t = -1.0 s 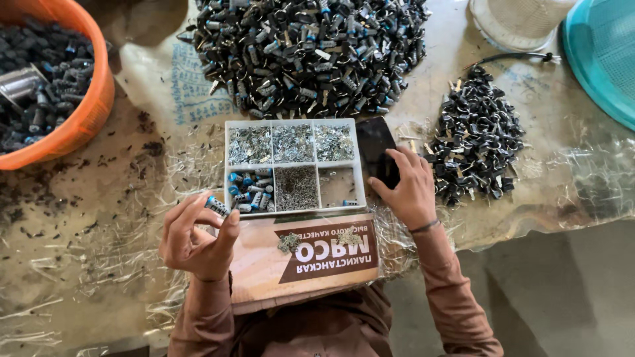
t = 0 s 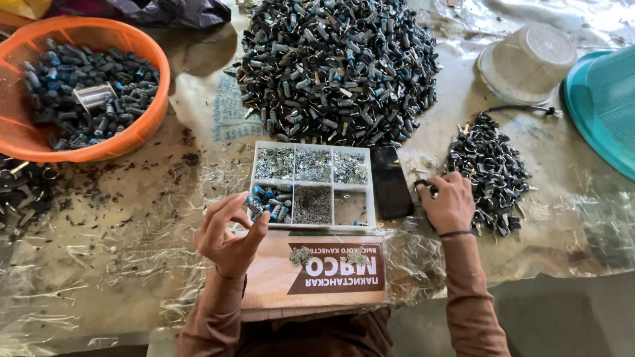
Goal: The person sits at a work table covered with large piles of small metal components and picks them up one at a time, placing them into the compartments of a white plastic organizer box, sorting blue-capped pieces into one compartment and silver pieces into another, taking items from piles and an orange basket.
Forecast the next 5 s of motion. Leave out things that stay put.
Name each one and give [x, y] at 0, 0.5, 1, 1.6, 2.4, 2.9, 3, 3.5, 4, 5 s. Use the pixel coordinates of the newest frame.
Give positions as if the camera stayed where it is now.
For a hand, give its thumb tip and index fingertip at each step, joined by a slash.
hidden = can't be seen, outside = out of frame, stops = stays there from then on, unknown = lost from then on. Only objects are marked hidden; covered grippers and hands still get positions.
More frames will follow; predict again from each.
blue-capped metal lock cylinder: [254, 205] [253, 213] [235, 264] [299, 334] [217, 314] [289, 326] [299, 327] [310, 329] [319, 328] [322, 328]
pair of black-headed keys: [427, 187] [428, 263] [326, 279] stops
left hand: [263, 214]/[241, 197] [264, 220]/[241, 203] [247, 274]/[225, 257] [305, 348]/[292, 322] [226, 319]/[203, 305] [293, 339]/[284, 310] [301, 345]/[296, 314] [312, 347]/[305, 316] [316, 343]/[314, 313] [320, 339]/[321, 312]
right hand: [419, 188]/[428, 181] [436, 260]/[434, 247] [324, 281]/[325, 270] [307, 340]/[311, 317] [268, 319]/[277, 269] [319, 323]/[315, 317] [329, 322]/[328, 319] [328, 325]/[333, 319] [329, 320]/[332, 317] [340, 332]/[341, 323]

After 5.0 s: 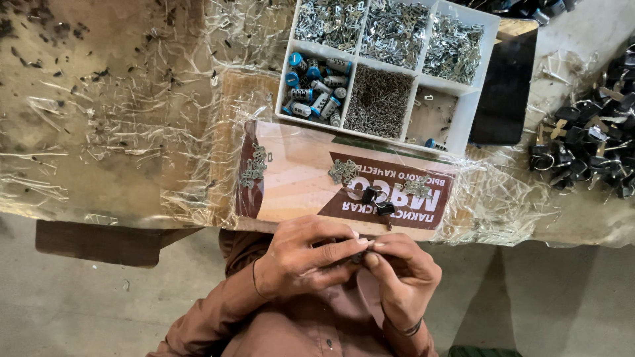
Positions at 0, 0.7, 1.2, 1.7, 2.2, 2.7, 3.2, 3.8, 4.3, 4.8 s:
blue-capped metal lock cylinder: [358, 256] [360, 262] [354, 248] [361, 256] [352, 258] [350, 260] [253, 235] [336, 252] [343, 257] [324, 252]
left hand: [352, 263]/[363, 242] [356, 274]/[359, 250] [352, 260]/[355, 234] [354, 271]/[360, 244] [346, 274]/[350, 244] [345, 271]/[352, 249] [264, 249]/[243, 220] [330, 270]/[333, 238] [338, 273]/[341, 245] [323, 272]/[321, 238]
right hand: [372, 253]/[376, 245] [388, 247]/[401, 238] [397, 242]/[417, 223] [382, 252]/[389, 249] [363, 254]/[372, 253] [366, 257]/[369, 242] [271, 202]/[289, 155] [360, 248]/[370, 249] [356, 255]/[357, 257] [336, 225]/[346, 200]

